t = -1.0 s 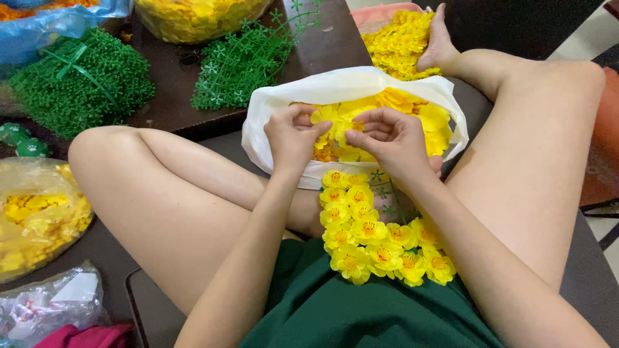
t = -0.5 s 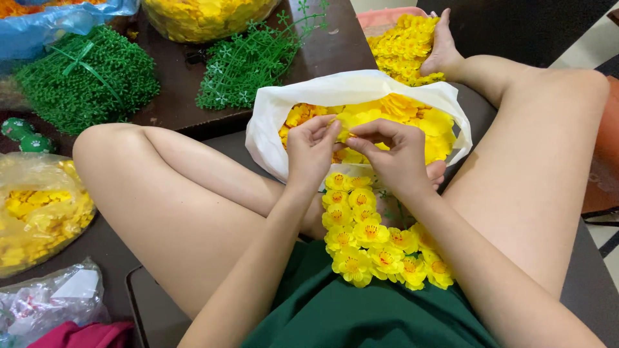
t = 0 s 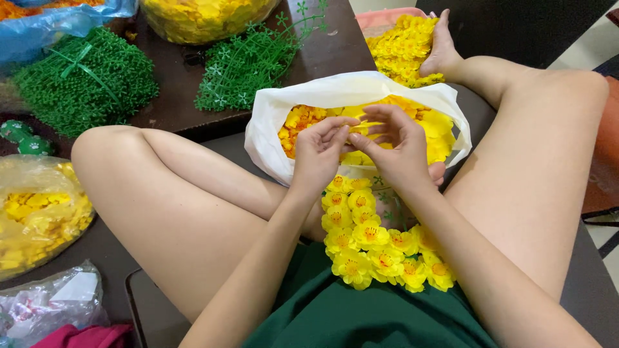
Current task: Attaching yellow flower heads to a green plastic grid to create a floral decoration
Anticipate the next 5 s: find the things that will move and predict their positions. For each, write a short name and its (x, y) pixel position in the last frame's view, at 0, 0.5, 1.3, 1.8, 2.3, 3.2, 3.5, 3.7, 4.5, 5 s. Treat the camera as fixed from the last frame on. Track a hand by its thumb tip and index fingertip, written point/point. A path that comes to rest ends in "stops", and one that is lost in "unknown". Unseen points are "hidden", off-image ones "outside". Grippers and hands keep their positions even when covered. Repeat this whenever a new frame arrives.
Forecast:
yellow fabric flower head: (352, 137) (354, 138) (367, 129) (355, 140) (349, 137) (360, 132) (399, 134) (417, 139) (384, 179) (382, 185)
left hand: (348, 125)/(357, 118) (349, 134)/(351, 124) (322, 132)/(320, 130) (337, 145)/(336, 135) (342, 130)/(340, 125) (344, 131)/(347, 123) (394, 188)/(398, 186) (425, 217)/(433, 207) (389, 167)/(388, 159) (389, 169)/(388, 163)
right hand: (349, 136)/(363, 109) (355, 137)/(362, 130) (360, 131)/(369, 114) (354, 147)/(355, 131) (348, 147)/(351, 136) (346, 143)/(351, 129) (397, 130)/(405, 121) (416, 135)/(424, 125) (391, 184)/(391, 171) (396, 188)/(388, 184)

